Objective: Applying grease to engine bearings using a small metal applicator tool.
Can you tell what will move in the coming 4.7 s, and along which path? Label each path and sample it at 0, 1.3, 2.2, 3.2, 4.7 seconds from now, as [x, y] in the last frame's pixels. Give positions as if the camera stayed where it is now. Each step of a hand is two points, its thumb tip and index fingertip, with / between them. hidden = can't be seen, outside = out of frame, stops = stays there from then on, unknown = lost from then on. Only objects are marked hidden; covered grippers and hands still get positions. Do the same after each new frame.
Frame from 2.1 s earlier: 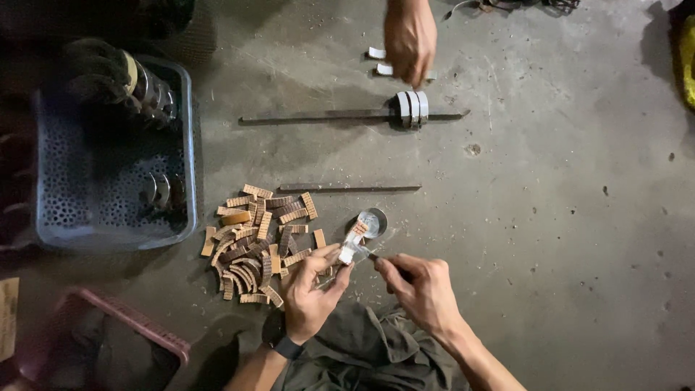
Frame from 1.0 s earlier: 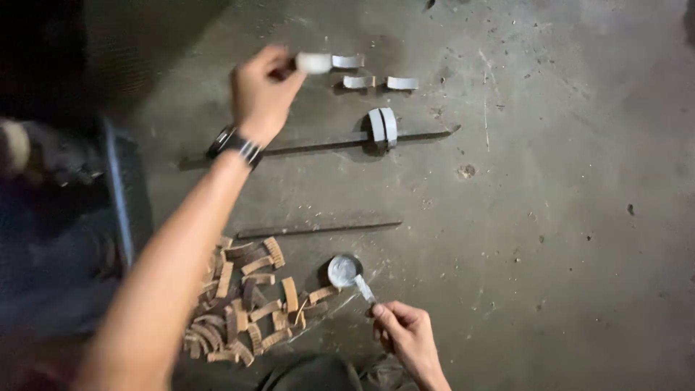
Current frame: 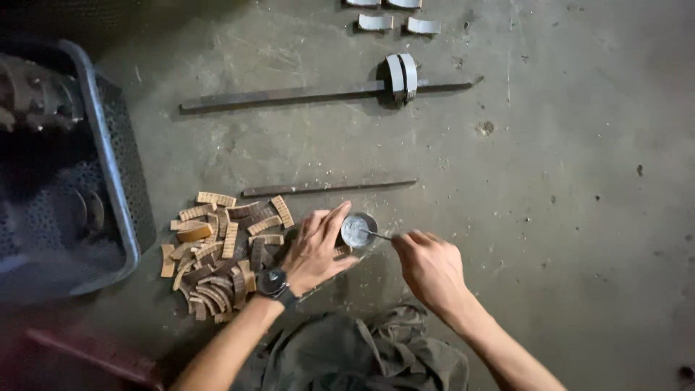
small metal applicator: [380, 236] [389, 251] [384, 250] [378, 250] [358, 303]
left hand: [357, 267]/[346, 206] [220, 286]/[208, 272] [196, 281]/[187, 272] [196, 253]/[197, 248] [311, 328]/[285, 325]
right hand: [397, 246]/[398, 241] [392, 261]/[399, 250] [388, 260]/[397, 248] [385, 265]/[393, 251] [375, 315]/[365, 323]

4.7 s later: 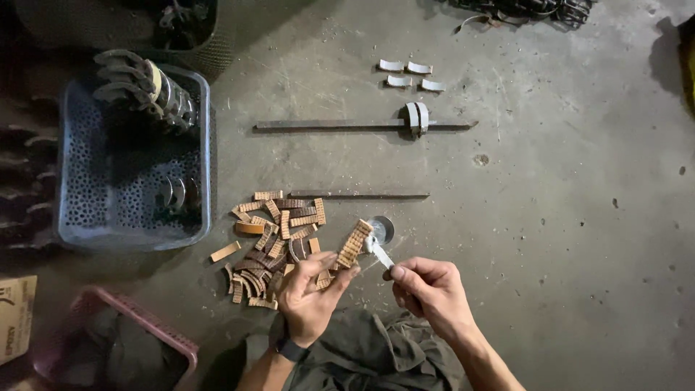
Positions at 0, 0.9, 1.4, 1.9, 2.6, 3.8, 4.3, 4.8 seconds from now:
small metal applicator: [386, 261] [382, 258] [425, 232] [386, 232] [391, 253] [364, 271] [375, 266] [393, 258]
small curved ribbed lining: [354, 243] [361, 254] [361, 268] [372, 269] [351, 250] [422, 97] [455, 98] [455, 98]
left hand: [350, 273]/[332, 266] [363, 281]/[340, 280] [343, 268]/[344, 252] [363, 287]/[352, 264] [348, 277]/[330, 274] [411, 100]/[406, 95] [432, 98]/[431, 89] [208, 199]/[199, 196]
right hand: [399, 269]/[390, 280] [394, 268]/[394, 264] [429, 251]/[425, 245] [391, 253]/[389, 248] [402, 268]/[397, 269] [378, 282]/[379, 280] [388, 279]/[388, 275] [398, 268]/[403, 262]

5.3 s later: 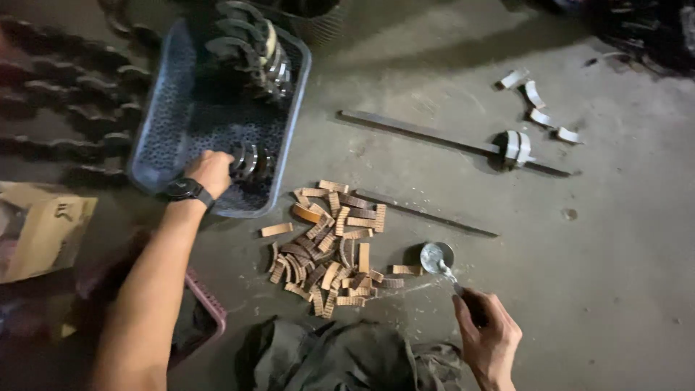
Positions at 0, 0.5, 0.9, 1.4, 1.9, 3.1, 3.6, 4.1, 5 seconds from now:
small metal applicator: [456, 286] [486, 302] [473, 340] [476, 335] [474, 342] [489, 308] [487, 299] [461, 300] [483, 317]
curved metal shoe: [236, 162] [318, 237] [438, 297] [437, 300] [451, 315] [479, 151] [494, 150] [507, 153] [507, 153]
curved metal shoe: [251, 162] [251, 162] [251, 162] [251, 162] [251, 162] [251, 162] [251, 162] [251, 162] [372, 274]
left hand: [223, 171]/[232, 158] [314, 269]/[322, 255] [441, 345]/[439, 309] [439, 345]/[437, 311] [445, 362]/[441, 327] [468, 170]/[464, 169] [471, 167]/[476, 152] [237, 140]/[232, 138] [372, 312]/[371, 300]
right hand: [461, 299]/[469, 292] [497, 312]/[510, 303] [495, 351]/[482, 351] [499, 354]/[495, 346] [490, 357]/[485, 344] [491, 321]/[476, 319] [491, 312]/[477, 310] [468, 315]/[460, 311] [502, 335]/[493, 324]

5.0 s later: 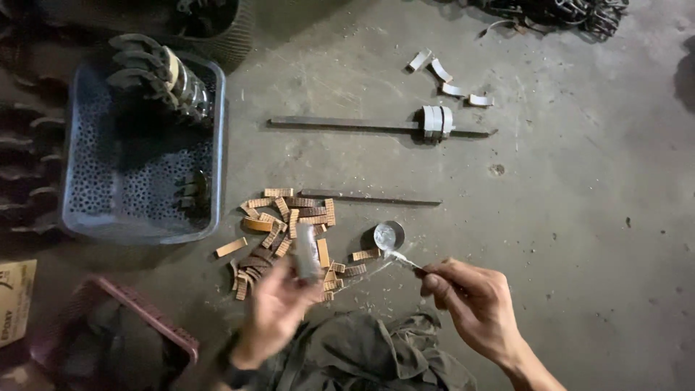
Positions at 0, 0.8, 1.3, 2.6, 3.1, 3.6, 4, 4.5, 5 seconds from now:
small metal applicator: [413, 266] [403, 296] [404, 292] [439, 265] [428, 258] [410, 266] [427, 261] [400, 301] [411, 298]
curved metal shoe: [307, 253] [363, 268] [379, 280] [414, 119] stops
curved metal shoe: [199, 193] [199, 193] [199, 193] hidden hidden [168, 197] [196, 172] [354, 273] [370, 280]
left hand: [317, 289]/[315, 278] [368, 309]/[365, 283] [377, 319]/[368, 300] [403, 142]/[398, 132] [386, 156]/[382, 146] [170, 205]/[162, 196] [204, 190]/[200, 186] [364, 317]/[358, 297] [375, 324]/[370, 303]
right hand: [430, 277]/[423, 270] [423, 307]/[420, 300] [423, 301]/[419, 295] [443, 275]/[430, 279] [433, 271]/[421, 274] [418, 280]/[413, 278] [435, 273]/[443, 263] [417, 306]/[414, 310] [427, 308]/[422, 308]

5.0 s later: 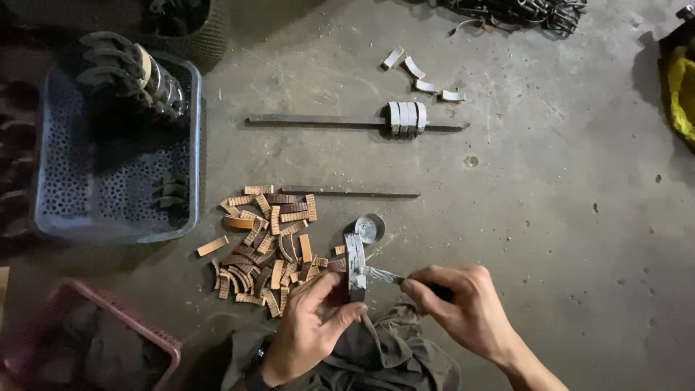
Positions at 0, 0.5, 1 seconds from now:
curved metal shoe: [355, 264] [365, 270] [372, 290]
left hand: [361, 305]/[356, 287] [367, 313]/[351, 298] [364, 323]/[359, 304]

